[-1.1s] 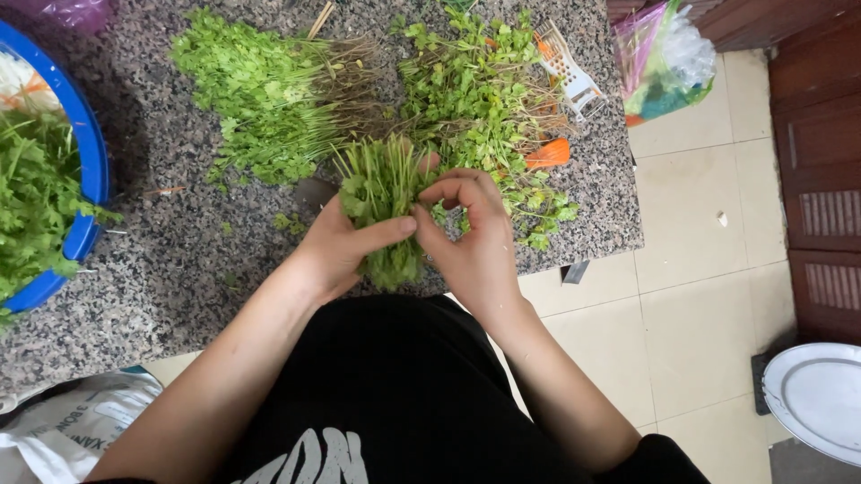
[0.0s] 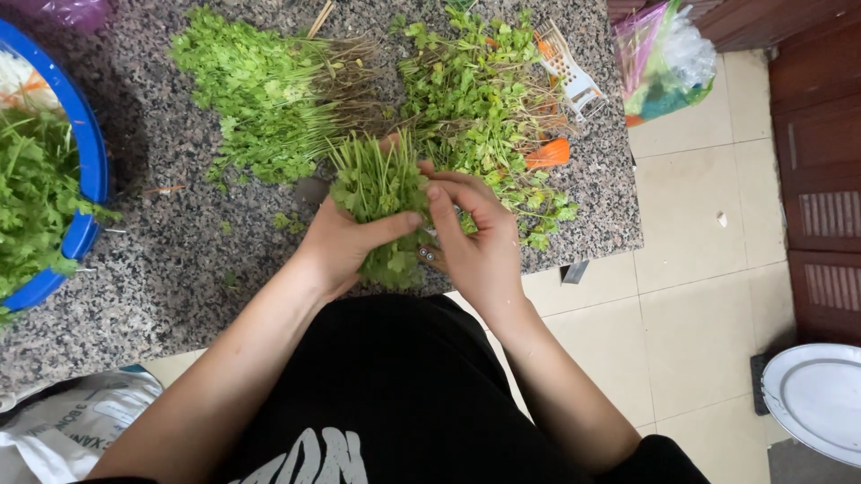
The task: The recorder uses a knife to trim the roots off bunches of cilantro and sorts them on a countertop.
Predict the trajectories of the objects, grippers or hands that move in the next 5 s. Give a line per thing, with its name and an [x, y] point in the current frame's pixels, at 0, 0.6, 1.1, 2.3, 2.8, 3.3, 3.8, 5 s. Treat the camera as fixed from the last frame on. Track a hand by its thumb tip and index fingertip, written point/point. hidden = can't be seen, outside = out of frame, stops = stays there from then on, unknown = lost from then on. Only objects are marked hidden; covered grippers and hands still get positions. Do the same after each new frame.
left hand: [415, 222]/[396, 143] [405, 224]/[391, 143] [398, 225]/[391, 142] [403, 218]/[385, 147] [396, 210]/[387, 147] [395, 212]/[390, 142] [407, 221]/[397, 148] [390, 236]/[394, 158]
right hand: [430, 196]/[427, 187] [423, 204]/[423, 201] [408, 220]/[414, 202] [463, 197]/[470, 178] [462, 177]/[457, 174] [429, 200]/[436, 179] [412, 206]/[414, 188] [415, 204]/[421, 183]

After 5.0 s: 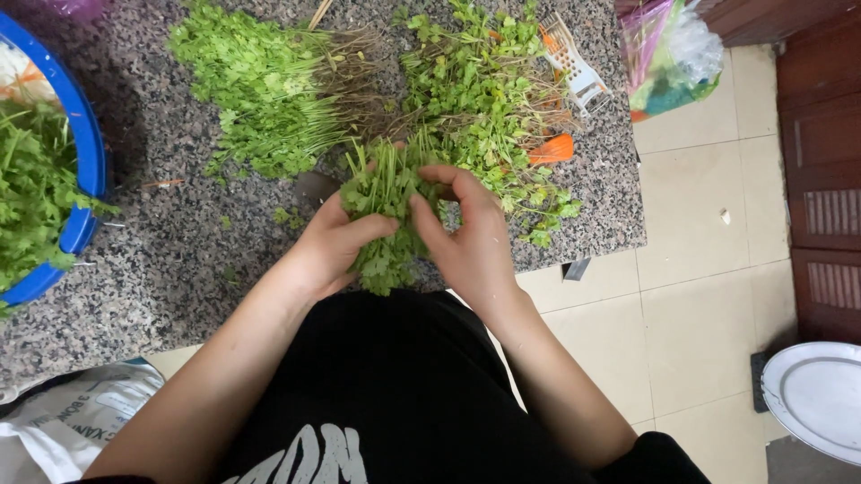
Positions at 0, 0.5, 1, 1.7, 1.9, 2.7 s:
trimmed cilantro bunch: [387, 212] [382, 212] [367, 205] [366, 206] [380, 210] [379, 214]
left hand: [392, 231]/[397, 152] [390, 227]/[396, 156] [389, 197]/[386, 148] [380, 195]/[386, 143] [346, 160]/[392, 157] [366, 169]/[396, 145]
right hand: [417, 200]/[424, 178] [412, 203]/[418, 193] [435, 204]/[434, 206] [470, 182]/[470, 158] [421, 192]/[403, 172] [413, 202]/[407, 160]

